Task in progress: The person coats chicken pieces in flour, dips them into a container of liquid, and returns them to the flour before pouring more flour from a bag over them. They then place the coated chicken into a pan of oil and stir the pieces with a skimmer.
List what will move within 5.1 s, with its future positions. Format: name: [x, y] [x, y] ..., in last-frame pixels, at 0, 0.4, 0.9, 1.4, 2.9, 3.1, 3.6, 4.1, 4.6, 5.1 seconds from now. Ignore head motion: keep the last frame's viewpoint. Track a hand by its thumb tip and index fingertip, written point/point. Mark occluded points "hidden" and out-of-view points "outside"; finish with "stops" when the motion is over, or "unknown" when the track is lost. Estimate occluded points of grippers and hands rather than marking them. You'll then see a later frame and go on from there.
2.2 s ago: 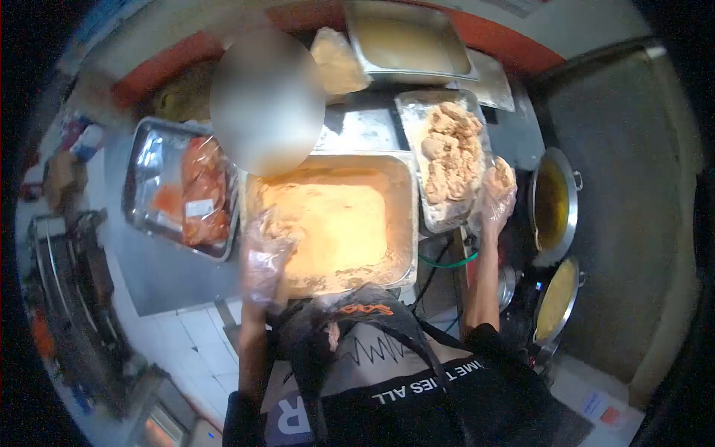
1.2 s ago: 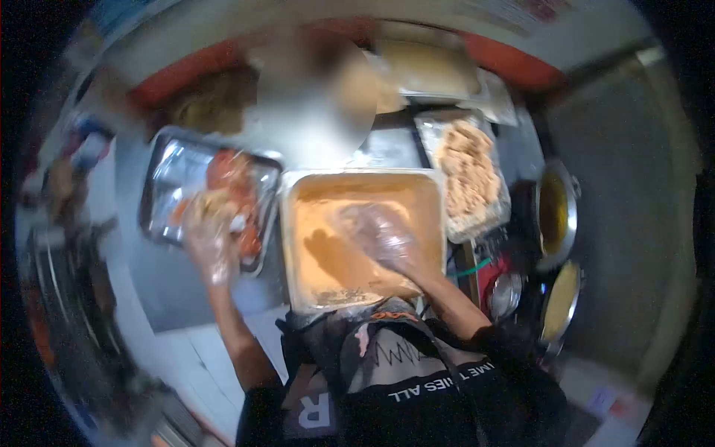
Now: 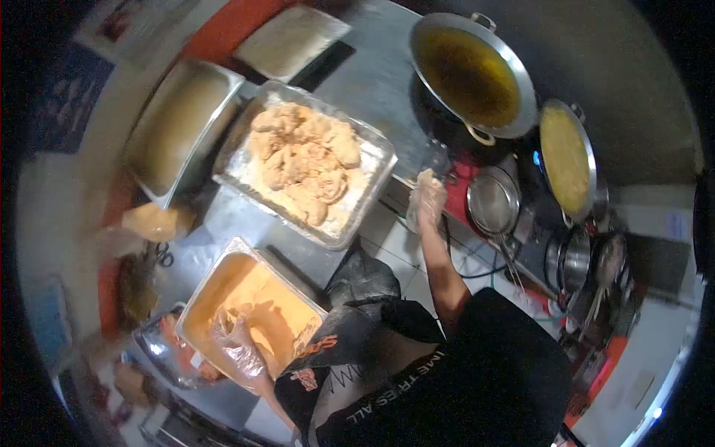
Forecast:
steel pan of orange flour: [252, 313] [249, 315] [241, 310] [248, 307] [239, 276] [241, 275] [243, 276] [238, 272] stops
handful of chicken pieces: hidden hidden hidden [278, 141] [169, 133] [156, 116] [209, 253] [244, 281] stops
left hand: [239, 317]/[219, 311] [234, 337]/[213, 333] [199, 359]/[187, 361] [203, 353]/[185, 354] [185, 331]/[175, 326] stops
right hand: [425, 174]/[418, 188] [292, 131]/[294, 113] [268, 115]/[274, 104] [254, 157]/[258, 149] [139, 141]/[142, 132] [131, 126]/[134, 117] [152, 263]/[153, 256] [255, 158]/[269, 141] [263, 127]/[271, 117] [244, 133]/[247, 129]

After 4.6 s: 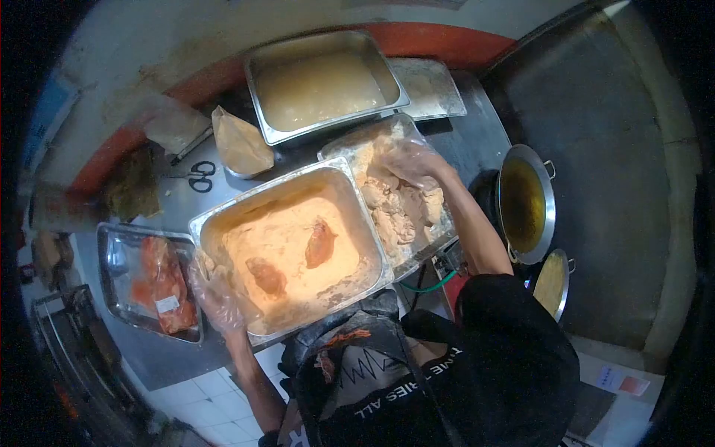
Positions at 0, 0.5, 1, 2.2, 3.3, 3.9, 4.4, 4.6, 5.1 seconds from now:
handful of chicken pieces: hidden [382, 155] [391, 173] [343, 68] [331, 89] [276, 228] [290, 234] stops
right hand: [394, 149]/[397, 145] [385, 143]/[382, 140] [397, 190]/[381, 182] [349, 78]/[355, 54] [326, 82]/[341, 71] [303, 214]/[291, 205] [421, 184]/[423, 177] [423, 185]/[425, 174] [402, 182]/[399, 170]

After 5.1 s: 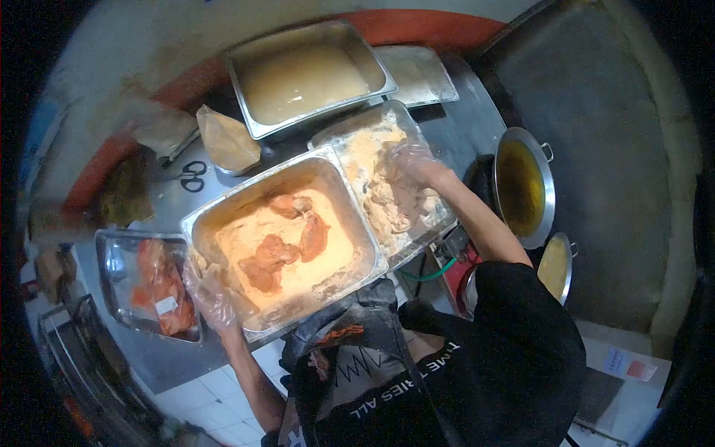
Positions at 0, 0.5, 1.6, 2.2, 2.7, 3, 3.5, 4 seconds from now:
steel pan of orange flour: [284, 238] [279, 241] [277, 244] [276, 245] [269, 247] [268, 251] [274, 251] [282, 239]
handful of chicken pieces: [391, 164] [389, 169] [394, 183] [319, 73] [290, 62] [310, 77] [290, 161] [281, 236]
left hand: [216, 267]/[195, 253] [215, 268]/[194, 254] [213, 271]/[192, 258] [214, 278]/[198, 271] [207, 275]/[189, 263] [205, 277]/[187, 261] [212, 275]/[189, 263] [215, 270]/[195, 255]
right hand: [394, 170]/[390, 158] [388, 172]/[385, 165] [387, 169]/[389, 161] [300, 80]/[301, 66] [278, 57]/[278, 42] [300, 66]/[299, 53] [275, 163]/[268, 140] [387, 188]/[377, 188]

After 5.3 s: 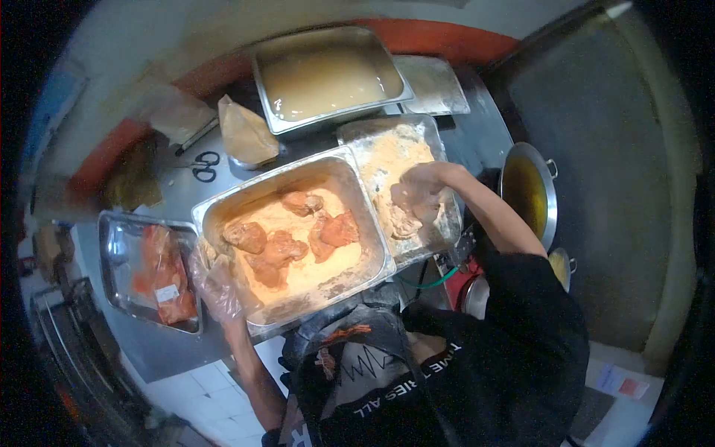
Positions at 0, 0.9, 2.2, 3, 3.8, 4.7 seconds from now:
handful of chicken pieces: [416, 199] [321, 86] [276, 226] [289, 240] stops
handful of chicken pieces: hidden [407, 222] [407, 222] [412, 223] [401, 214] [309, 92]
right hand: [424, 212]/[411, 205] [315, 87]/[309, 80] [301, 239]/[282, 225] [410, 222]/[409, 218] [397, 194]/[401, 188] [304, 74]/[300, 70]

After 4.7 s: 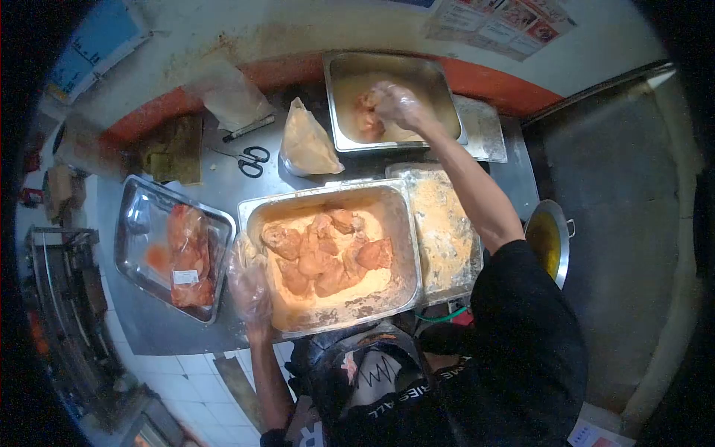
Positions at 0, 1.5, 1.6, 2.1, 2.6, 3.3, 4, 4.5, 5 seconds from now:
steel pan of orange flour: [330, 257] [330, 263] [330, 264] [331, 271] [298, 283] stops
plastic bag of flour: [307, 142] [307, 142] [307, 142] [306, 139] [288, 132] [365, 320] [459, 317] [437, 330] [454, 350]
handful of chicken pieces: [370, 114] [359, 226] [359, 226] [359, 226] [359, 226] hidden hidden hidden hidden
left hand: [259, 263]/[242, 244] [260, 269]/[240, 247] [260, 268]/[241, 247] [254, 266]/[227, 252] [223, 301]/[171, 272] [300, 343]/[351, 335] [394, 344]/[441, 335] [361, 373]/[413, 363] [407, 374]/[439, 371]
right hand: [376, 98]/[371, 93] [399, 215]/[380, 210] [402, 253]/[379, 245] [343, 152]/[346, 144] [297, 141]/[302, 125] [318, 263]/[306, 240] [462, 286]/[462, 275] [418, 276]/[418, 262] [469, 275]/[469, 259]

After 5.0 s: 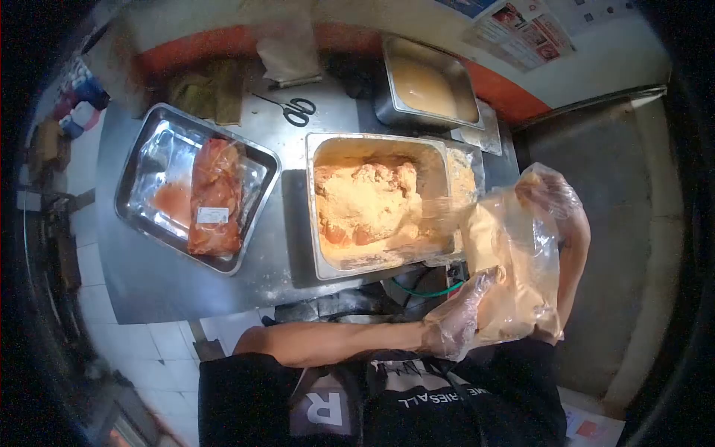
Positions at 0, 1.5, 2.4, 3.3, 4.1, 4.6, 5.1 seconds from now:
plastic bag of flour: [509, 264] [444, 156] [360, 75] stops
left hand: [488, 276]/[503, 281] [401, 155]/[397, 146] [360, 296]/[360, 284] [351, 237]/[338, 218] [319, 265]/[324, 251] [333, 223]/[337, 218] [332, 197]/[332, 191]
right hand: [523, 193]/[520, 185] [517, 146]/[517, 123] [417, 220]/[412, 214] [410, 252]/[387, 237] [394, 226]/[377, 203] [368, 230]/[360, 221] [368, 192]/[354, 192]

